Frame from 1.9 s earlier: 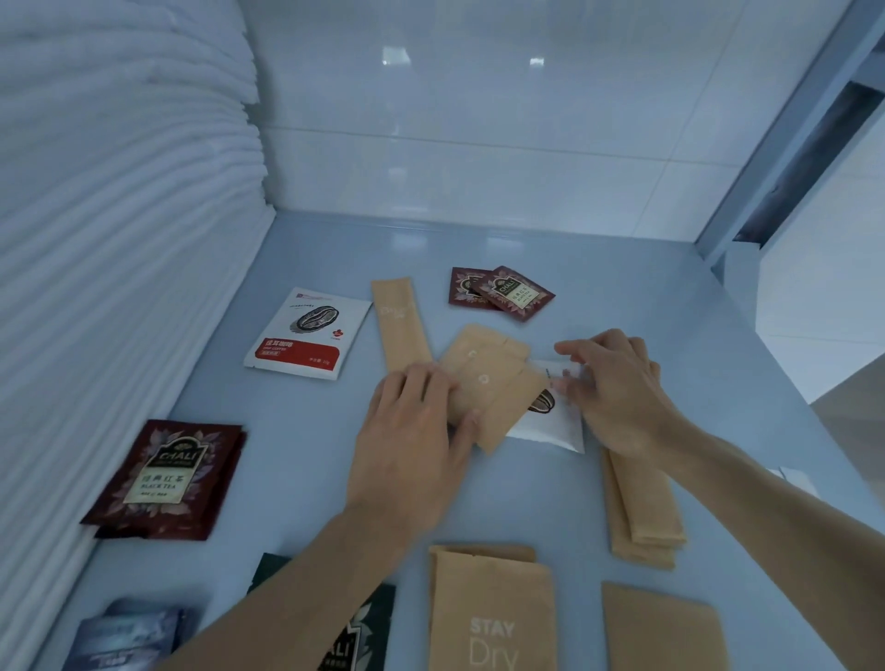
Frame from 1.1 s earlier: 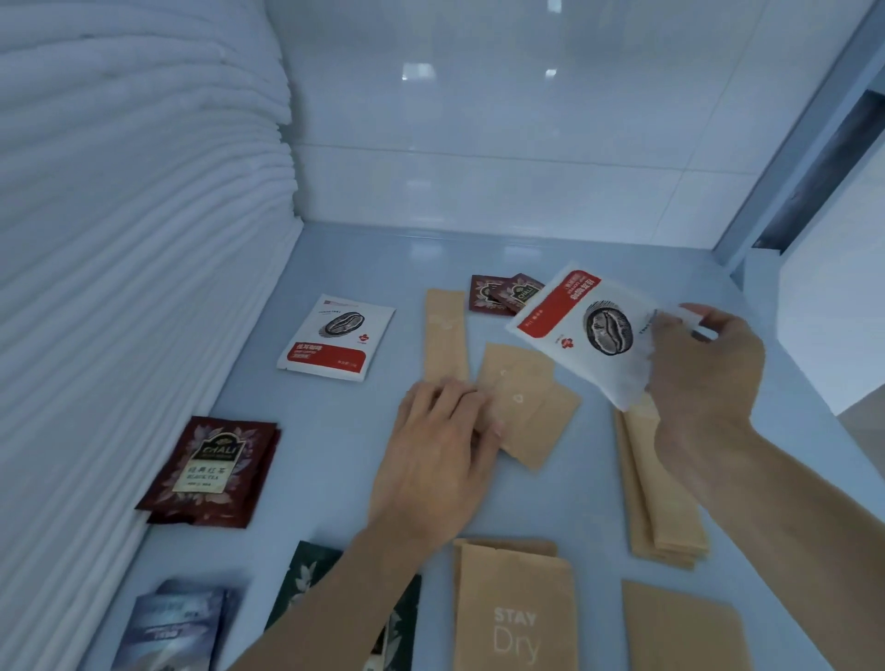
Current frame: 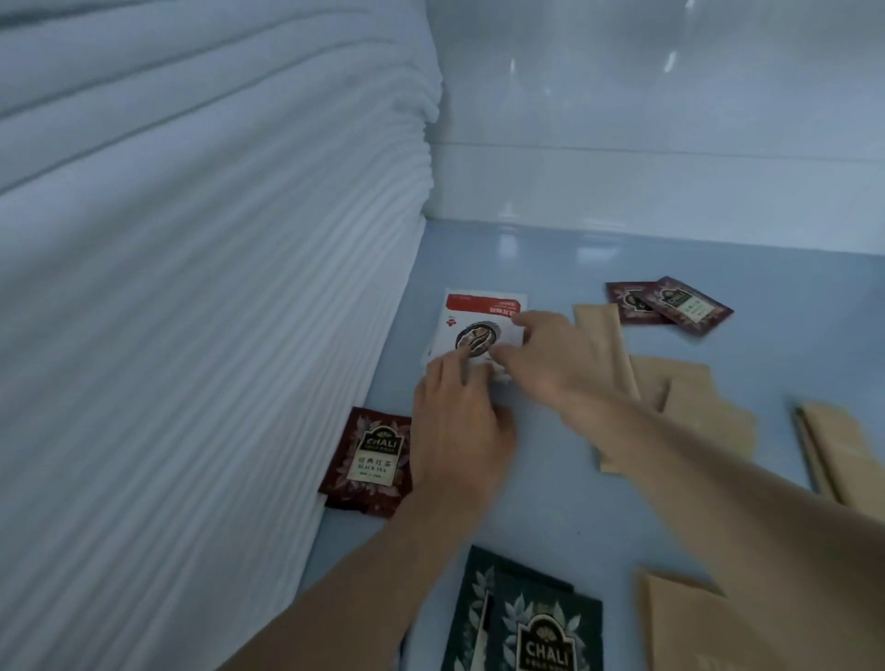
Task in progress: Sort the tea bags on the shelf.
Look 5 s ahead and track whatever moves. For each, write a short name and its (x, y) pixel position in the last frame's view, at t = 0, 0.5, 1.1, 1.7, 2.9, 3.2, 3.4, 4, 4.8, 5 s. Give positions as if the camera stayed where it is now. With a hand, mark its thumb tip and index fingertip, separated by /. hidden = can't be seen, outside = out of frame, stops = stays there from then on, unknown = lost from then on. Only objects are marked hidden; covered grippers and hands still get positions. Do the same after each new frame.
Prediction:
white and red coffee sachet: (480, 329) (432, 328) (426, 336) stops
square brown paper packets: (708, 419) (708, 419) (711, 443) (814, 375) outside outside outside outside outside outside
square brown paper packet: (664, 379) (664, 379) (664, 379) (809, 324) hidden hidden outside hidden hidden hidden
left hand: (491, 392)/(494, 357) (432, 380)/(435, 340) (666, 432)/(648, 403) (747, 385)/(664, 359) outside unknown
right hand: (495, 345)/(510, 324) (463, 357)/(458, 326) (692, 441)/(682, 348) (823, 376)/(828, 362) unknown

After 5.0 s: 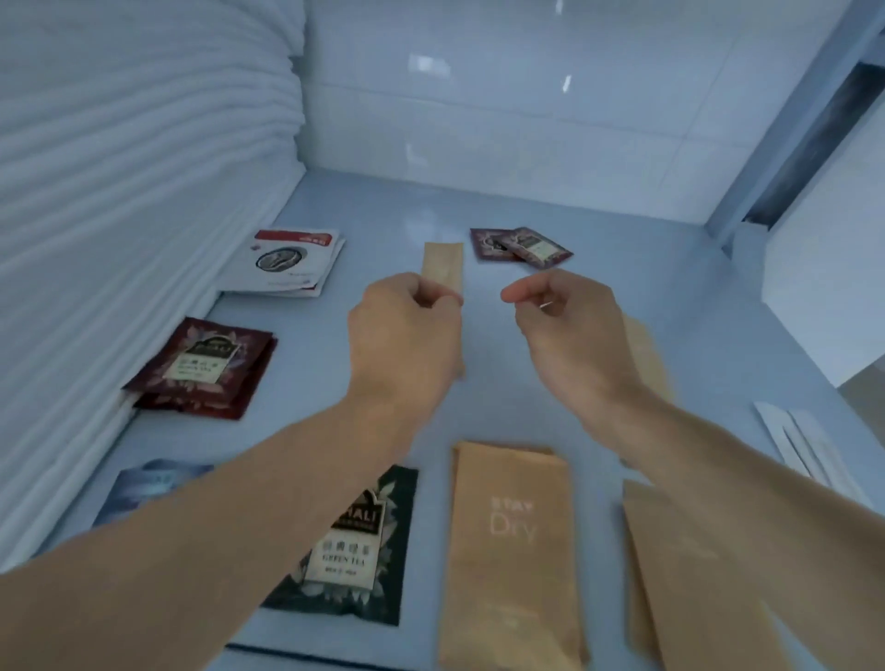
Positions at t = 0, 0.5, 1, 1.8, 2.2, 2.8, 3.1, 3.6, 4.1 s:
long brown paper packet: (442, 270) (442, 265) (429, 255) (435, 254) (515, 298) (508, 289) (515, 306) (481, 281) (481, 281)
dark red black-tea bag: (535, 248) (535, 248) (539, 246) (533, 239) (584, 254) (622, 267) (583, 290) (670, 277) (632, 320)
dark red black-tea bag: (489, 244) (489, 244) (489, 244) (510, 254) (550, 262) (584, 272) (543, 297) (532, 294) (521, 330)
left hand: (428, 311)/(460, 304) (457, 293)/(469, 285) (432, 277)/(439, 249) (422, 254)/(421, 229) (500, 298)/(505, 278) (502, 305)/(522, 289) (490, 317)/(506, 308) (516, 316)/(528, 307) (497, 360)/(518, 348)
right hand: (532, 306)/(503, 294) (526, 264)/(517, 237) (522, 252)/(549, 241) (528, 244)/(529, 237) (587, 259)/(574, 253) (626, 273)/(610, 268) (594, 288)/(579, 284) (684, 295)/(659, 298) (644, 341)/(621, 348)

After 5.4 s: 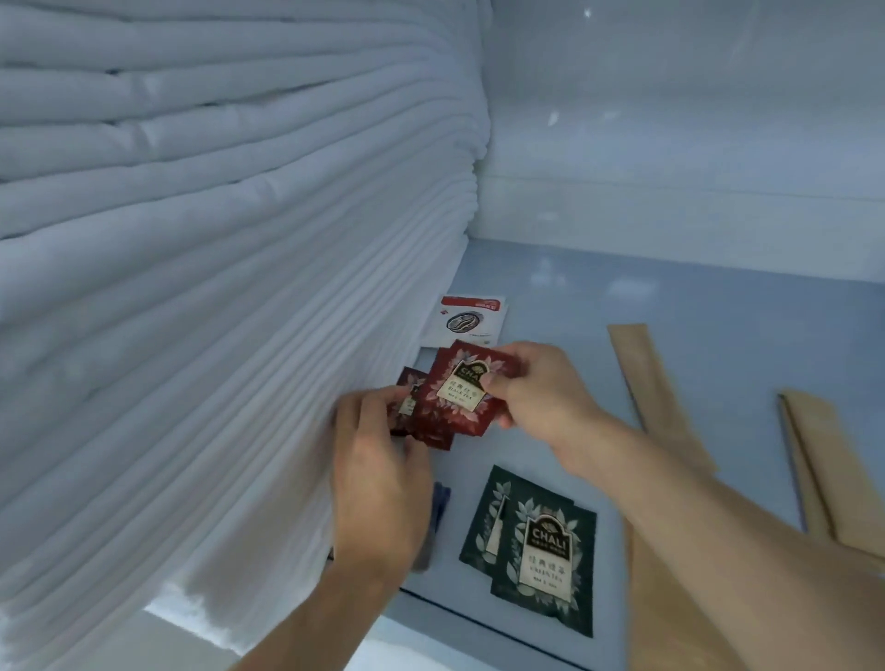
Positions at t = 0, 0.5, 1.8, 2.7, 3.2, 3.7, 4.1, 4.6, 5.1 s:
square brown paper packets: (870, 642) (870, 642) (870, 642) (870, 642) (870, 642) (870, 642) (870, 642) (845, 633) (811, 645)
dark red black-tea bag: (467, 386) (436, 397) stops
left hand: (399, 438)/(402, 386) (425, 422)/(430, 385) unknown
right hand: (484, 377)/(477, 360) (445, 382)/(454, 371) unknown

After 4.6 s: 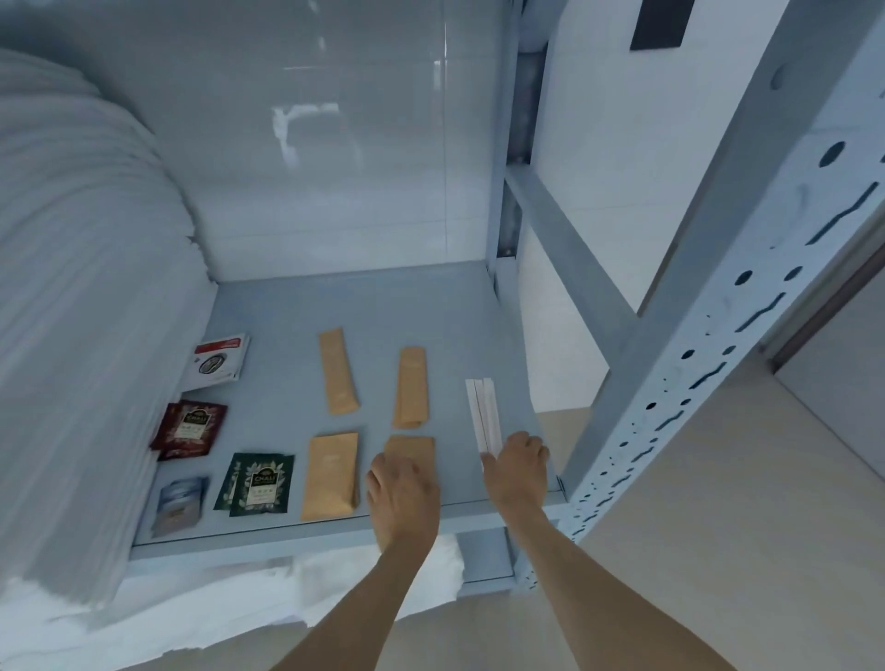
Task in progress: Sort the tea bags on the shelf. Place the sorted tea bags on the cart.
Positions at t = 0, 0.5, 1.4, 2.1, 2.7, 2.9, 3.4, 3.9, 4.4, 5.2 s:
square brown paper packets: (412, 459) (411, 470) (386, 467) (592, 556) hidden hidden outside outside outside outside
white paper-wrapped stirrers: (484, 418) (486, 422) (513, 425) (726, 511) hidden hidden outside outside outside outside
left hand: (419, 479)/(410, 468) (406, 489)/(377, 459) (383, 491)/(379, 473) (604, 616)/(613, 554) unknown
right hand: (487, 447)/(513, 441) (490, 458)/(504, 448) (513, 490)/(511, 479) (754, 636)/(719, 666) unknown

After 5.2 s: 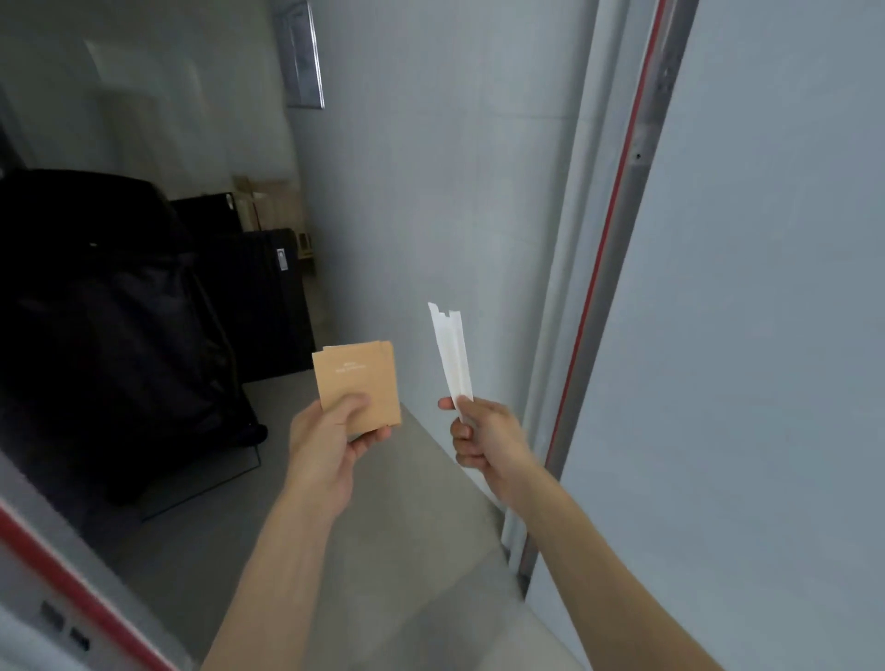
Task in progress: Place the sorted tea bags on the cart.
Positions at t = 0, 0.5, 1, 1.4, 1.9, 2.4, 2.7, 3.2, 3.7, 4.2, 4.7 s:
square brown paper packets: (358, 387) (310, 298) (286, 267) (286, 234) (297, 206) (281, 188) (249, 177) (210, 191) (205, 175) (190, 178) (140, 177)
white paper-wrapped stirrers: (451, 361) (379, 285) (340, 262) (325, 235) (314, 210) (293, 198) (261, 183) (209, 185) (212, 163) (197, 165) (144, 157)
left hand: (367, 398)/(366, 385) (317, 303)/(316, 298) (291, 270)/(289, 266) (289, 237)/(288, 234) (300, 207)/(298, 207) (282, 190)/(283, 188) (251, 179)/(251, 176) (214, 192)/(209, 192) (209, 176)/(204, 176) (194, 179)/(189, 178) (144, 179)/(138, 177)
right hand: (461, 404)/(442, 410) (383, 299)/(371, 303) (342, 271)/(334, 278) (325, 239)/(318, 246) (320, 214)/(315, 216) (300, 202)/(295, 205) (268, 188)/(265, 190) (218, 197)/(213, 200) (212, 179)/(212, 181) (200, 180)/(197, 184) (140, 173)/(139, 176)

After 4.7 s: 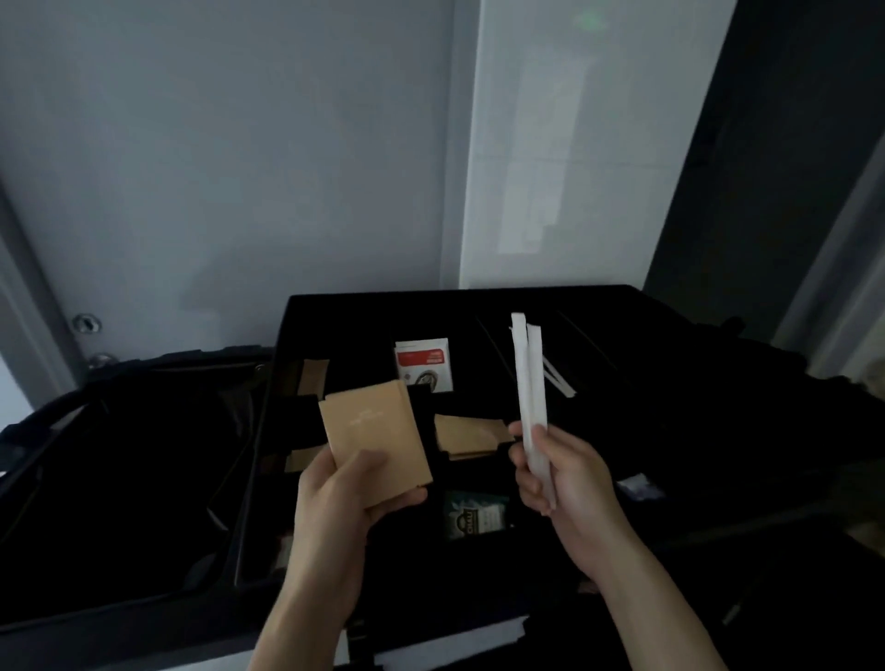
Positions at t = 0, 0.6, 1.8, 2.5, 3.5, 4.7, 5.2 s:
square brown paper packets: (375, 441) (369, 428) (522, 353) (501, 343) (394, 395) (348, 443) (348, 445)
white paper-wrapped stirrers: (532, 404) (512, 393) (542, 352) (557, 374) stops
left hand: (377, 455)/(383, 434) (375, 437)/(380, 421) (523, 358)/(523, 351) (507, 352)/(492, 340) (381, 411)/(379, 393) (361, 457)/(341, 444) (359, 450)/(342, 443)
right hand: (527, 429)/(502, 433) (512, 415)/(492, 419) (549, 385)/(547, 369) (526, 299)/(511, 335) (402, 395)/(391, 365) (355, 452)/(347, 452) (354, 441)/(348, 420)

